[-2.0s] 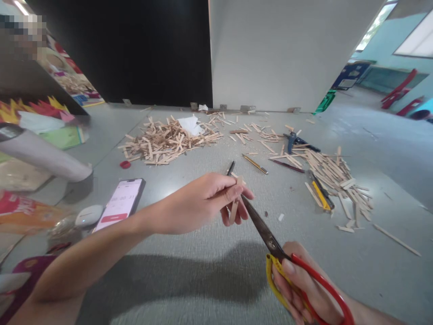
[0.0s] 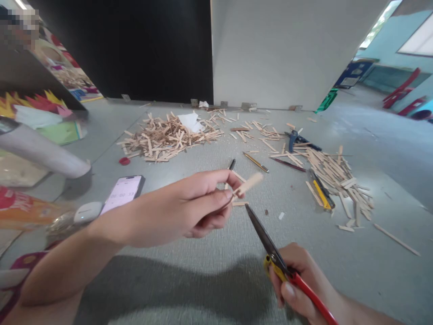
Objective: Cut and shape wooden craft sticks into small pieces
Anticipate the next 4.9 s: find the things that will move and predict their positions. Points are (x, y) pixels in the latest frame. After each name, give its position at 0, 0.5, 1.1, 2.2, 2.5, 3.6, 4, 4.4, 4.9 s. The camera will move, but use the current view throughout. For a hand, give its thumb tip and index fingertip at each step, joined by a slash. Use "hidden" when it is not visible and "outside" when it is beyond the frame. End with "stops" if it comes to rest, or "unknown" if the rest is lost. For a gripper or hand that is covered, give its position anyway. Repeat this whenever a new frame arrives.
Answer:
red and yellow handled scissors: (281, 264) (278, 264) (276, 262) (290, 202) (292, 191) stops
slim gold utility knife: (256, 162) (256, 162) (256, 162) (256, 162) (251, 159) (231, 185) (232, 185) (232, 188) (228, 190)
notched wooden craft stick: (242, 189) (237, 186) (224, 162) (229, 179) (231, 189) (223, 181) stops
left hand: (233, 192)/(244, 202) (236, 193)/(235, 196) (242, 157)/(226, 179) (225, 186)/(227, 195) (230, 192)/(227, 197) (225, 186)/(228, 193) (226, 186)/(229, 193) (225, 186)/(227, 195) (224, 186)/(223, 197)
right hand: (281, 287)/(280, 292) (273, 286)/(278, 294) (267, 283)/(277, 289) unknown

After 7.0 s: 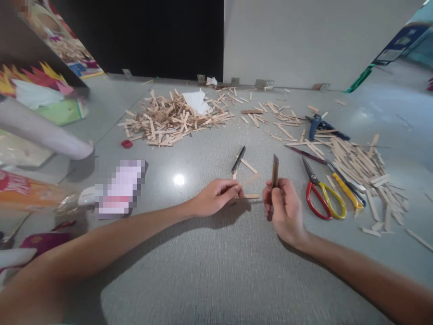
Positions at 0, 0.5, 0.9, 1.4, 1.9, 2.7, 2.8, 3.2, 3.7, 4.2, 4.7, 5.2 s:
slim gold utility knife: (275, 176) (264, 189) (262, 189) (263, 185) (260, 187) (259, 189) (259, 188) (259, 188) (259, 188) (259, 188) (257, 191) (260, 187)
notched wooden craft stick: (240, 183) (246, 194) (244, 194) (247, 193) (246, 194) (246, 194) (246, 194) (247, 194) (247, 195) (248, 195) (247, 197) (238, 188)
left hand: (243, 187)/(239, 200) (247, 202)/(230, 207) (244, 196)/(229, 206) (239, 194)/(244, 197) (240, 198)/(245, 199) (236, 194)/(241, 197) (236, 193)/(241, 197) (241, 196)/(245, 197) (241, 199)/(244, 200) (242, 197)/(244, 199) (242, 199)/(245, 200) (254, 192)/(249, 197)
right hand: (268, 187)/(262, 186) (253, 194)/(261, 205) (252, 195)/(263, 207) (253, 189)/(266, 204) (252, 192)/(264, 205) (251, 193)/(264, 205) (251, 192)/(264, 204) (251, 191)/(264, 204) (251, 191)/(263, 204) (252, 192)/(264, 205) (250, 192)/(265, 206) (250, 190)/(260, 206)

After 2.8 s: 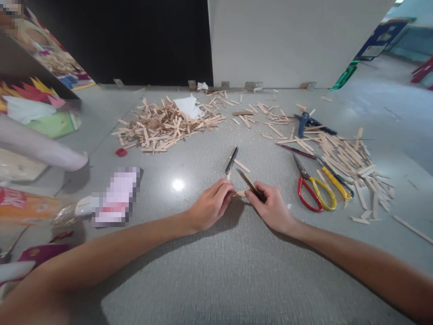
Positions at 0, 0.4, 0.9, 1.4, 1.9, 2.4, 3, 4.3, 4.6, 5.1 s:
slim gold utility knife: (252, 186) (252, 186) (251, 186) (251, 186) (249, 189) (252, 185) (249, 195) (245, 197) (246, 195) (249, 192)
notched wooden craft stick: (239, 193) (240, 193) (240, 194) (241, 194) (241, 195) (231, 187) (224, 174) (227, 179) (226, 175) (225, 172)
left hand: (230, 192)/(235, 196) (234, 195)/(238, 196) (235, 198)/(238, 198) (236, 195)/(238, 198) (236, 198)/(239, 198) (246, 190)/(243, 195) (234, 182)/(232, 173) (227, 185)/(232, 171) (232, 182)/(236, 168) (233, 177)/(230, 172)
right hand: (244, 190)/(257, 201) (243, 190)/(257, 202) (244, 190)/(257, 202) (244, 190)/(257, 203) (243, 191)/(258, 203) (242, 188)/(253, 203) (250, 201)/(237, 188) (249, 201)/(238, 190) (249, 199)/(238, 188) (249, 195)/(239, 186)

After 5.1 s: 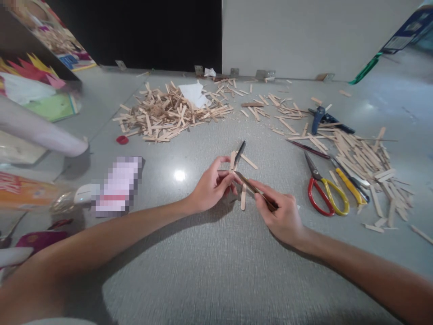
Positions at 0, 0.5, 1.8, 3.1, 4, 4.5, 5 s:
slim gold utility knife: (256, 190) (265, 178) (269, 176) (289, 167) (274, 191) (271, 189) (286, 187)
notched wooden craft stick: (232, 167) (249, 185) (250, 187) (259, 186) (236, 179) (242, 180) (249, 185)
left hand: (241, 174)/(236, 168) (244, 189)/(245, 190) (238, 189)/(241, 190) (245, 193)/(249, 195) (255, 192)/(250, 200) (246, 193)/(255, 194) (242, 195)/(244, 209)
right hand: (256, 194)/(246, 183) (258, 182)/(261, 189) (259, 181)/(270, 194) (277, 175)/(284, 189) (265, 200)/(264, 216) (272, 205)/(265, 216) (281, 201)/(272, 208)

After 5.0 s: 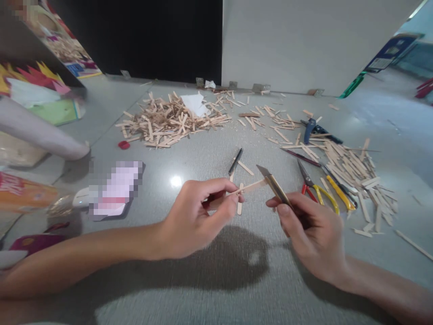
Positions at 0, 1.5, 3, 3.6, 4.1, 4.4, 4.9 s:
slim gold utility knife: (278, 191) (267, 205) (270, 212) (266, 206) (282, 204) (276, 208) (273, 210)
notched wooden craft stick: (244, 189) (237, 180) (243, 184) (240, 181) (235, 174) (239, 180) (239, 181)
left hand: (238, 197)/(240, 211) (241, 190)/(230, 208) (244, 191)/(228, 214) (246, 192)/(230, 210) (245, 185)/(227, 202) (246, 190)/(228, 207) (247, 189)/(229, 208)
right hand: (273, 204)/(266, 211) (266, 217)/(252, 205) (280, 222)/(258, 198) (269, 216)/(243, 200) (285, 213)/(261, 193) (284, 215)/(260, 193) (278, 218)/(251, 197)

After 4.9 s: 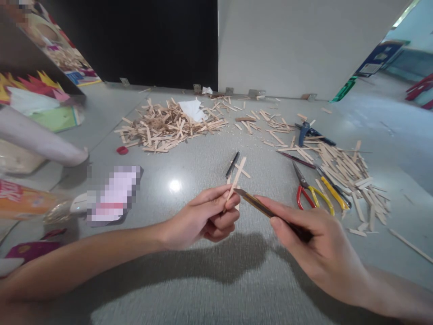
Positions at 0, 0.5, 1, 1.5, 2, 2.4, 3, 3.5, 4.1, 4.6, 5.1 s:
slim gold utility knife: (267, 211) (265, 204) (276, 198) (296, 193) (285, 191) (285, 190) (272, 218) (270, 221) (267, 224) (263, 221) (260, 214)
notched wooden craft stick: (234, 184) (234, 181) (234, 173) (242, 183) (255, 204) (254, 202) (245, 190) (247, 195) (245, 198) (246, 201) (243, 198)
left hand: (242, 192)/(225, 210) (240, 191)/(224, 205) (231, 182)/(231, 184) (233, 193)/(235, 201) (244, 206)/(247, 218) (242, 203)/(246, 216) (233, 195)/(233, 204) (231, 200)/(233, 208) (230, 204)/(231, 212) (234, 206)/(233, 214) (233, 199)/(231, 212)
right hand: (272, 218)/(247, 199) (268, 211)/(246, 197) (284, 206)/(263, 186) (290, 205)/(276, 187) (272, 200)/(278, 216) (280, 199)/(271, 200) (295, 245)/(289, 218) (293, 252)/(266, 226) (300, 253)/(264, 223) (306, 257)/(271, 231) (305, 244)/(266, 212)

